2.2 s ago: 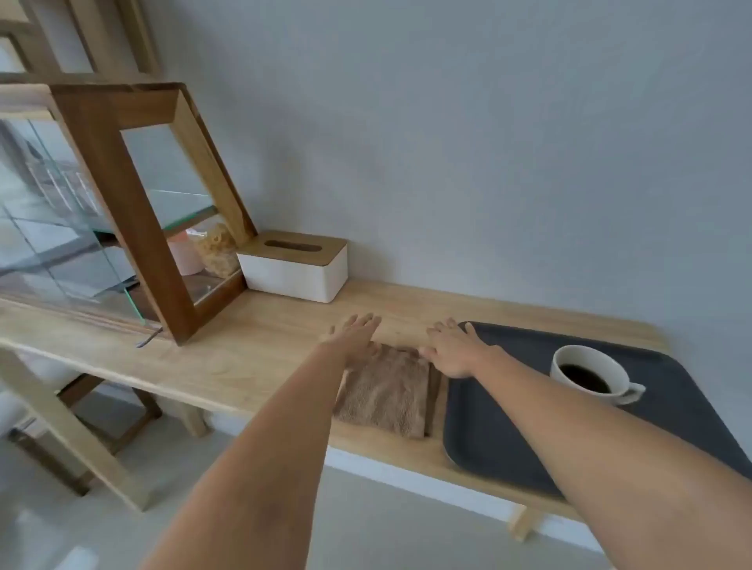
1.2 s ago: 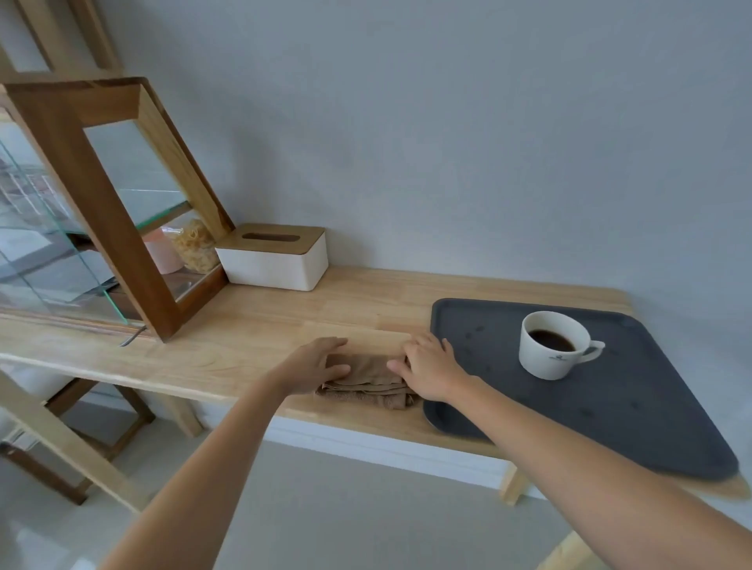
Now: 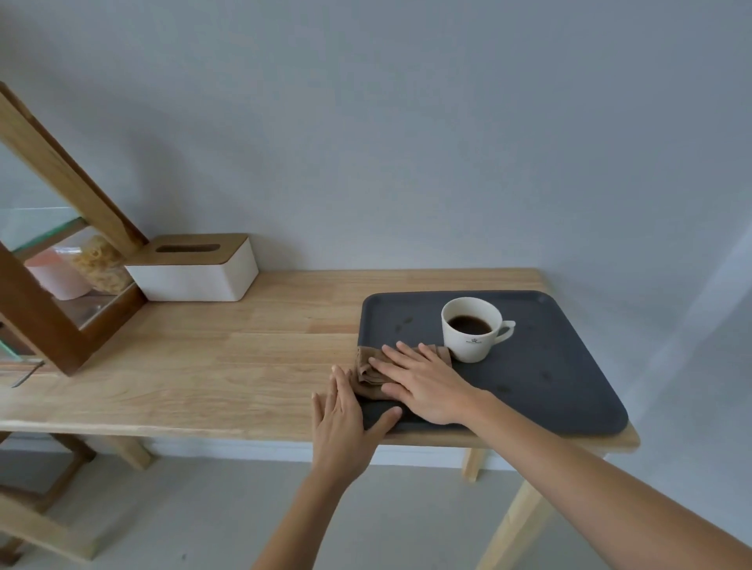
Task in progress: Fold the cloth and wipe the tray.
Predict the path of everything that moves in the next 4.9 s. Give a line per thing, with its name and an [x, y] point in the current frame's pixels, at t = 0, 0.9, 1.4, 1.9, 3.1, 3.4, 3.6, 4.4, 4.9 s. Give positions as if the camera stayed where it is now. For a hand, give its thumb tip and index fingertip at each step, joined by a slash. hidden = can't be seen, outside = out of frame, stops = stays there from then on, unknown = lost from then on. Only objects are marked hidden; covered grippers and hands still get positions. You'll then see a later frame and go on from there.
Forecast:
brown cloth: [397, 370] [390, 311] [401, 365] [495, 396] [543, 397] [543, 397] [543, 397] [543, 397] [530, 387]
white coffee cup: [471, 329] [471, 329] [471, 329] [471, 329] [470, 328] [436, 304] [408, 296] [394, 299] [394, 299]
left hand: [397, 404]/[334, 362] [401, 412]/[348, 364] [411, 418]/[344, 366] [410, 417]/[346, 367] [471, 351]/[445, 318] [435, 324]/[413, 295] [409, 316]/[389, 289] [423, 358]/[364, 328] [457, 397]/[406, 354]
right hand: [385, 383]/[373, 353] [379, 317]/[376, 300] [396, 379]/[369, 348] [507, 400]/[466, 381] [494, 343]/[490, 313] [457, 319]/[454, 293] [430, 310]/[426, 286] [495, 341]/[483, 320] [520, 394]/[497, 359]

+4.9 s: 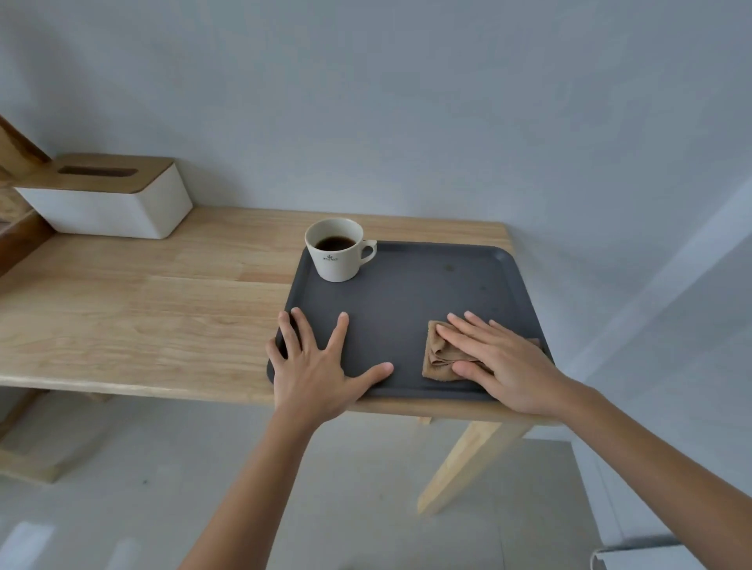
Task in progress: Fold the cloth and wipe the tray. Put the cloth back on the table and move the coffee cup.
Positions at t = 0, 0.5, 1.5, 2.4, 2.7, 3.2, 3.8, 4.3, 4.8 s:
brown cloth: [470, 353] [431, 262] [455, 262] [464, 346] [466, 336] [349, 292] [172, 273] [203, 326] [217, 324]
left hand: [386, 362]/[341, 310] [387, 365]/[340, 309] [388, 364]/[341, 307] [400, 363]/[363, 311] [432, 335]/[421, 323] [299, 243]/[300, 244] [136, 279]/[139, 263] [173, 350]/[194, 297] [263, 268]/[259, 232]
right hand: [456, 362]/[439, 322] [425, 267]/[416, 246] [453, 266]/[446, 245] [420, 341]/[421, 329] [469, 277]/[466, 294] [372, 254]/[370, 231] [221, 286]/[217, 277] [217, 352]/[248, 298] [357, 257]/[360, 231]

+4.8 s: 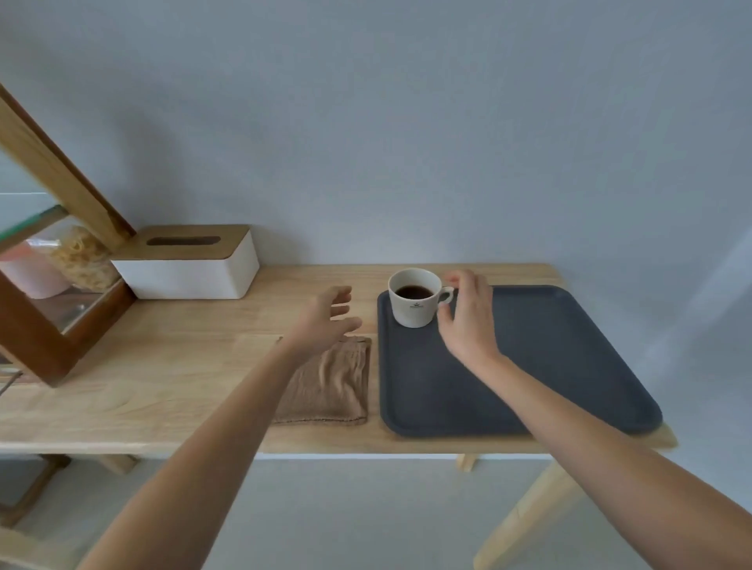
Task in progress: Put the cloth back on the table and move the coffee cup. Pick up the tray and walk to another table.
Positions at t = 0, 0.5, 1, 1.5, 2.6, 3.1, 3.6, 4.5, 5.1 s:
white coffee cup: [415, 297] [416, 297] [485, 311] [502, 327] [639, 354] outside outside outside outside
dark gray tray: [505, 357] [505, 357] [505, 357] [505, 357] [615, 389] outside outside outside outside
left hand: [361, 320]/[349, 287] [404, 314]/[393, 293] [476, 329]/[461, 308] [493, 345]/[476, 320] [503, 318]/[504, 316] outside outside outside outside
right hand: [446, 304]/[448, 281] [430, 321]/[432, 291] [507, 338]/[505, 307] [522, 357]/[521, 320] outside outside unknown

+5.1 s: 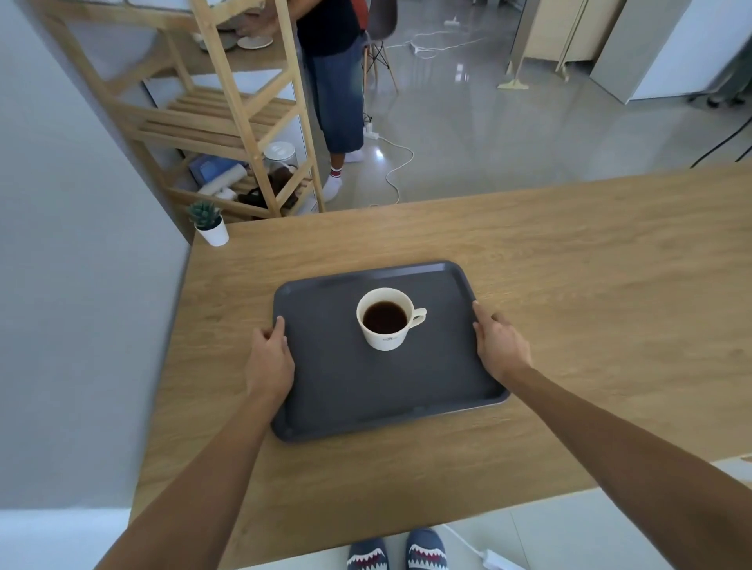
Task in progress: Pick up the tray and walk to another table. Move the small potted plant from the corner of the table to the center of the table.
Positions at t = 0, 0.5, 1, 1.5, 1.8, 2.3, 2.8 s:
white coffee cup: [385, 319] [378, 300] [385, 312] stops
dark gray tray: [383, 348] [376, 328] stops
small succulent in white pot: [210, 224] [210, 224] [210, 224] [210, 224] [211, 223] [329, 183] [495, 187]
left hand: [282, 339]/[278, 318] [279, 320]/[275, 299] [259, 304]/[253, 295] [205, 250]/[194, 245] [211, 227]/[203, 224] [320, 191]/[324, 186] [488, 191]/[488, 188]
right hand: [478, 322]/[476, 302] [468, 304]/[467, 286] [453, 258]/[450, 252] [277, 218]/[269, 223] [235, 226]/[233, 222] [346, 198]/[333, 190] [507, 203]/[499, 194]

